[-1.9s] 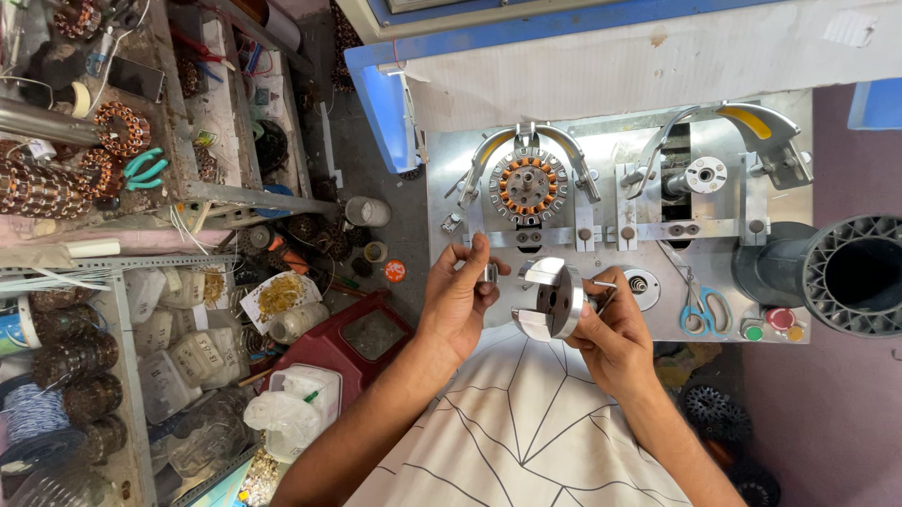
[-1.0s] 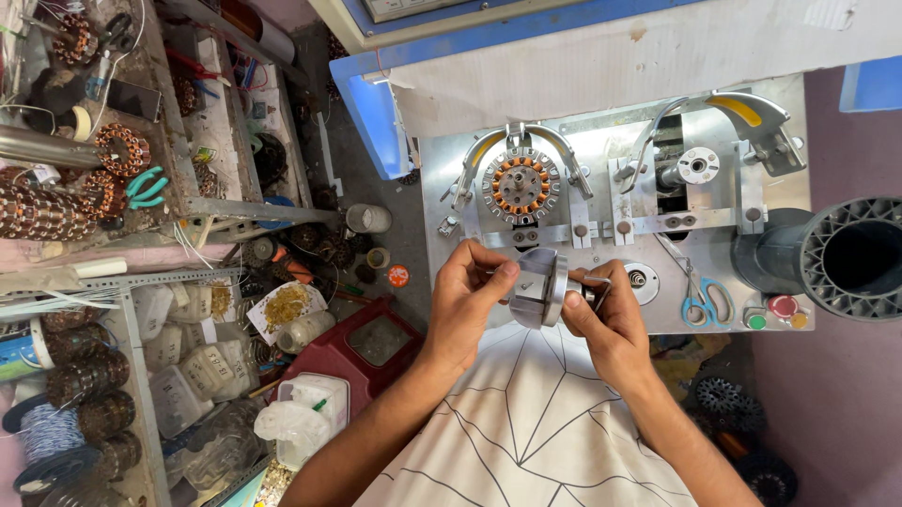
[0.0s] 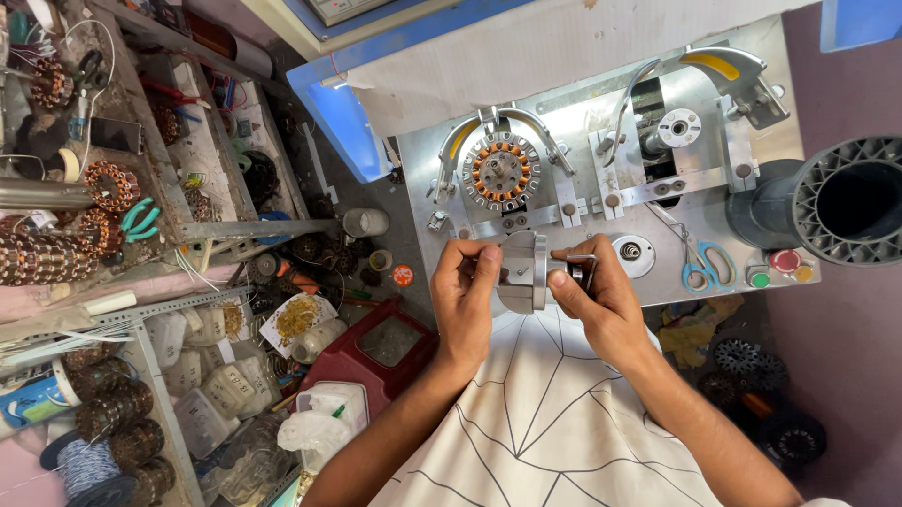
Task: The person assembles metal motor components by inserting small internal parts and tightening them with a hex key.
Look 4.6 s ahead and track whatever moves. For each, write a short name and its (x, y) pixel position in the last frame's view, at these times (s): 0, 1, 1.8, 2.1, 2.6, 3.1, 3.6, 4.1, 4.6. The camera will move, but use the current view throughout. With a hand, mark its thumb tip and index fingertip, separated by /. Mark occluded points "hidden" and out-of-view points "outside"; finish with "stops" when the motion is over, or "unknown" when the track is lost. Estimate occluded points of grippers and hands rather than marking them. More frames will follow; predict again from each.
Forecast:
round flanged metal hub: (528, 272) (519, 272) (516, 264) (525, 254) (509, 261) (499, 264) (485, 285) (508, 283) (486, 289)
L-shaped steel hex key: (584, 261) (566, 261) (567, 260) (582, 247) hidden hidden hidden (544, 312) (537, 323)
left hand: (494, 250)/(497, 259) (490, 240)/(496, 235) (460, 230)/(489, 231) (475, 228)/(488, 222) (467, 228)/(489, 224) (491, 236)/(508, 224) (468, 259)/(488, 249) (490, 253)/(506, 243) (456, 248)/(471, 249)
right hand: (554, 275)/(560, 265) (536, 277)/(545, 266) (537, 272)/(547, 259) (549, 257)/(554, 240) (530, 263)/(539, 248) (501, 287)/(509, 251) (552, 279)/(536, 262) (565, 306)/(563, 301) (549, 314)/(551, 321)

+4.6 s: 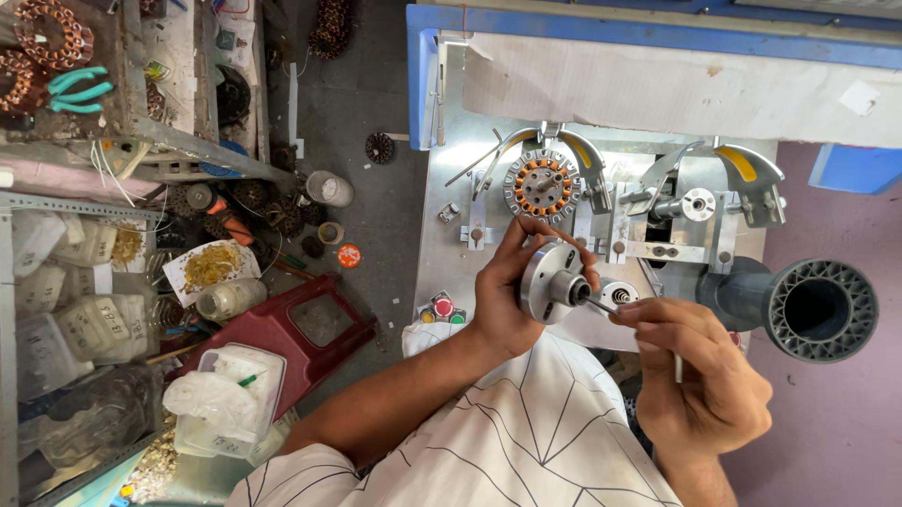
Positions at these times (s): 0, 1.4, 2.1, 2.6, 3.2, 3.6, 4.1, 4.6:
round flanged metal hub: (552, 282) (595, 277) (575, 297) (567, 285) (555, 283) (553, 284) (554, 288) (580, 285)
L-shaped steel hex key: (631, 321) (744, 401) (616, 349) (769, 348) (636, 378) (620, 351) (639, 348) (671, 309)
left hand: (535, 235)/(550, 240) (577, 228)/(589, 225) (559, 243)/(600, 253) (547, 230)/(587, 242) (535, 229)/(573, 241) (535, 235)/(567, 237) (538, 238)/(572, 239) (561, 242)/(573, 232)
right hand: (645, 316)/(651, 322) (717, 363)/(728, 356) (600, 320)/(621, 303) (763, 369)/(707, 311) (654, 363)/(643, 353) (614, 336)/(618, 325) (642, 339)/(643, 325) (691, 314)/(659, 305)

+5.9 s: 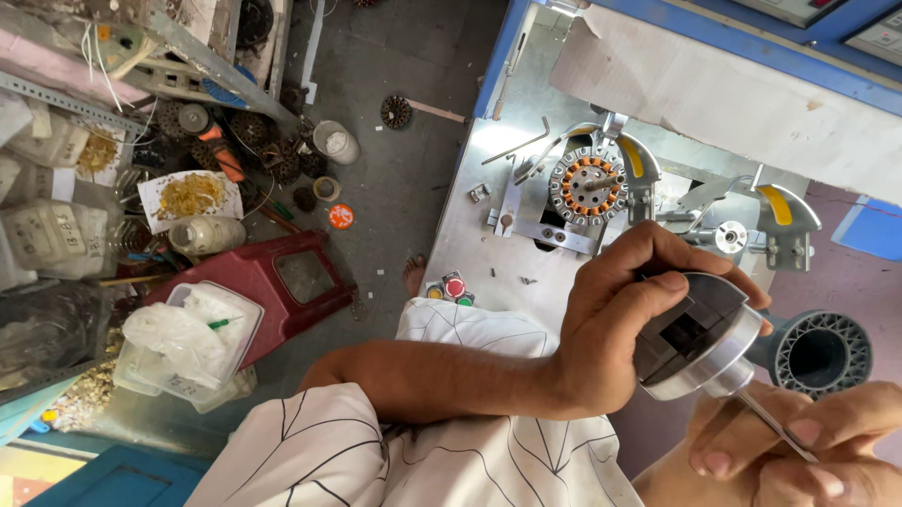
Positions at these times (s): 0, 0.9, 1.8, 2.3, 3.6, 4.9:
round flanged metal hub: (700, 338) (683, 329) (687, 319) (609, 280) (590, 287) (615, 270)
L-shaped steel hex key: (779, 430) (791, 432) (834, 429) (895, 430) (666, 351) (690, 274)
left hand: (671, 284)/(703, 285) (655, 277)/(691, 276) (656, 266)/(680, 285) (587, 236)/(638, 238) (578, 243)/(615, 246) (601, 246)/(616, 225)
right hand: (821, 480)/(837, 441) (801, 477)/(848, 451) (883, 446)/(829, 425) outside (609, 308)/(643, 313) (585, 322)/(645, 283)

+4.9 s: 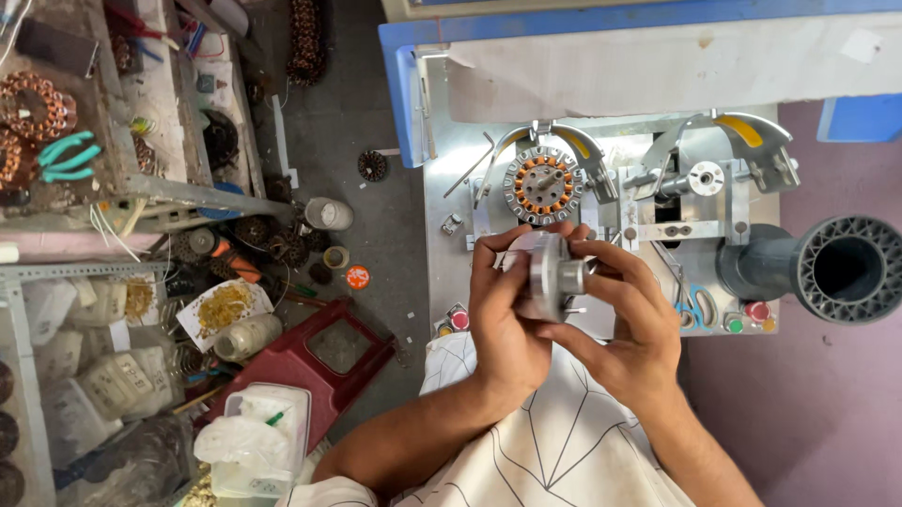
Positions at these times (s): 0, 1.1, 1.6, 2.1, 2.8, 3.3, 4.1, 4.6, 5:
round flanged metal hub: (544, 277) (624, 257) (638, 256) (567, 289) (561, 335) (560, 355) (566, 368) (587, 380) (599, 370)
small metal insert: (500, 261) (583, 249) hidden hidden hidden hidden hidden hidden hidden
L-shaped steel hex key: (615, 253) hidden hidden hidden (705, 337) (664, 341) (641, 379) (635, 428) (681, 429)
left hand: (521, 261)/(527, 236) (596, 258)/(579, 223) (619, 258)/(603, 213) (536, 280)/(542, 253) (542, 304)/(558, 288) (535, 348)/(554, 304) (539, 359)/(564, 316) (557, 372)/(583, 326) (570, 365)/(590, 317)
right hand: (540, 335)/(576, 279) (627, 316)/(650, 270) (647, 313)/(661, 263) (588, 365)/(604, 284) (680, 337)/(667, 334) (637, 353)/(626, 348) (619, 418)/(605, 395) (651, 425)/(635, 411) (661, 423)/(657, 407)

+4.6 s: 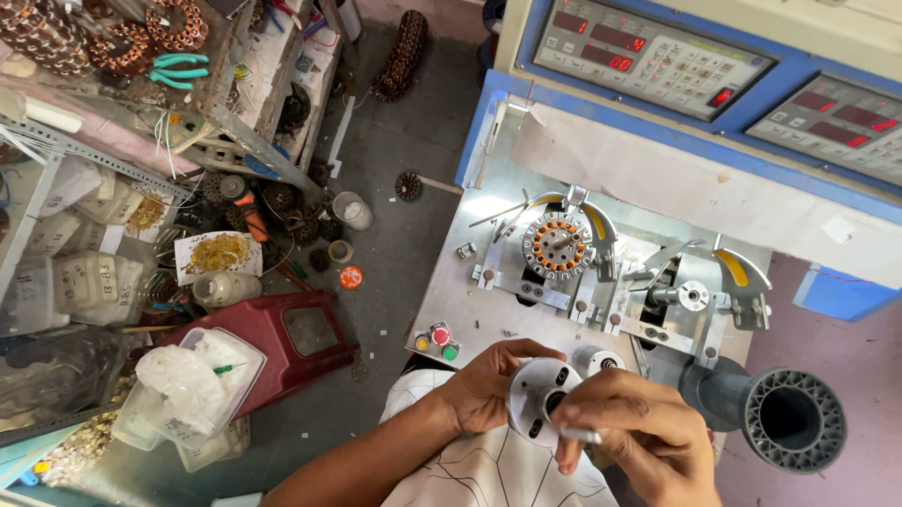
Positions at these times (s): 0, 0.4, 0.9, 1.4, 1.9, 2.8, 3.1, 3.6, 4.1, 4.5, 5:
round flanged metal hub: (545, 401) (559, 396) (580, 383) (597, 379) (594, 361) (597, 306) (601, 295) (598, 335) (596, 359) (596, 345) (568, 341)
L-shaped steel hex key: (579, 434) (619, 447) (645, 438) (662, 430) (682, 387) (627, 338) (623, 335) hidden hidden hidden hidden
left hand: (522, 383)/(558, 355) (537, 380)/(567, 349) (561, 368)/(590, 337) (579, 354)/(616, 336) (572, 336)/(607, 318) (581, 308)/(592, 264) (589, 295)/(607, 254) (566, 375)/(593, 386) (588, 360)/(615, 369) (581, 346)/(608, 333) (536, 330)/(551, 304)
right hand: (594, 435)/(584, 420) (603, 436)/(605, 423) (625, 435)/(642, 419) (653, 413)/(652, 397) (673, 384)/(678, 363) (624, 357)/(630, 350) (619, 353)/(629, 342) (497, 383)/(490, 365) (542, 387)/(540, 375) (555, 378)/(554, 360) (554, 361)/(581, 334)

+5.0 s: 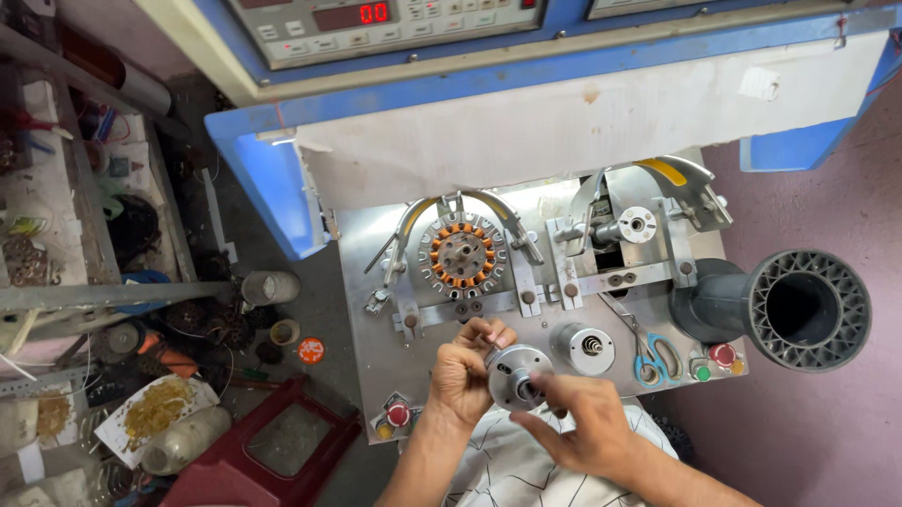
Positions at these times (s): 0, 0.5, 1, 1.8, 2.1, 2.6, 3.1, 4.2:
round flanged metal hub: (519, 377) (506, 390) (504, 405) (440, 412) (443, 437) (460, 420) (448, 459) (446, 441)
L-shaped steel hex key: hidden hidden hidden (534, 436) (523, 446) (526, 392) (531, 503) (511, 443)
left hand: (483, 373)/(484, 337) (460, 415)/(457, 343) (516, 486)/(488, 373) (389, 448)/(481, 379) (389, 465)/(490, 403) (472, 497)/(481, 375) outside/(463, 396) (486, 477)/(445, 396)
right hand: (513, 416)/(526, 374) (532, 374)/(527, 363) (539, 378)/(529, 371) (521, 435)/(500, 405) (509, 444)/(492, 419) (519, 400)/(500, 376) (514, 493)/(505, 476) (508, 458)/(496, 436)

